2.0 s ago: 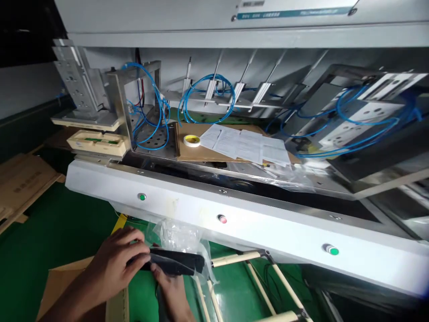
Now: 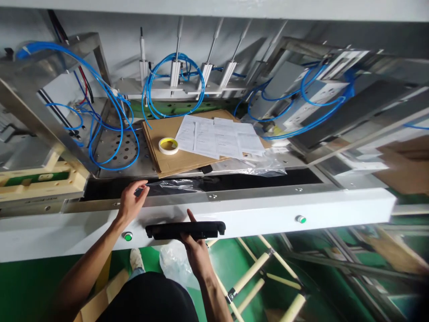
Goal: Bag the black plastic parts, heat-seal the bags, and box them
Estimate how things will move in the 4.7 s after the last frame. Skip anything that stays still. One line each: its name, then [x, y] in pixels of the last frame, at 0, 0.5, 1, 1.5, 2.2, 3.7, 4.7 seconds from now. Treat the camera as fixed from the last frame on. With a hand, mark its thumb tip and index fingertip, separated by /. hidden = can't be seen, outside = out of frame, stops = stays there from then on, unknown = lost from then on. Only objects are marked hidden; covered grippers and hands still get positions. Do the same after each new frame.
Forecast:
black plastic part: hidden [190, 234] [131, 200] [35, 201] hidden [31, 178] [31, 178]
left hand: [145, 186]/[147, 183] [155, 221]/[159, 214] [115, 229]/[114, 209] [87, 249]/[77, 236] [77, 248]/[71, 234] [79, 244]/[81, 237] [137, 256]/[122, 243]

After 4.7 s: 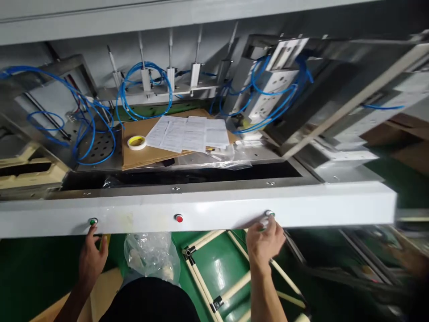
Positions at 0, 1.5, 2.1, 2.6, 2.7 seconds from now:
clear plastic bag: [127, 183] [140, 188] [137, 188] [142, 195] [142, 195]
left hand: [104, 235]/[93, 224] [114, 173]/[114, 178] [81, 178]/[81, 177] [118, 201]/[122, 190] [118, 201]/[122, 189]
right hand: [257, 220]/[265, 211] [146, 201]/[150, 183] [143, 200]/[149, 183] [150, 195]/[154, 178] [150, 196]/[155, 180]

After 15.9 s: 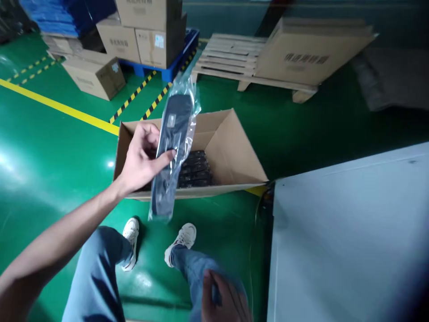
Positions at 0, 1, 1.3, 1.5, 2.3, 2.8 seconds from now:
black plastic part in clear bag: [172, 150] outside outside outside outside outside
left hand: [177, 153]/[156, 140] outside outside outside outside/[122, 301] outside

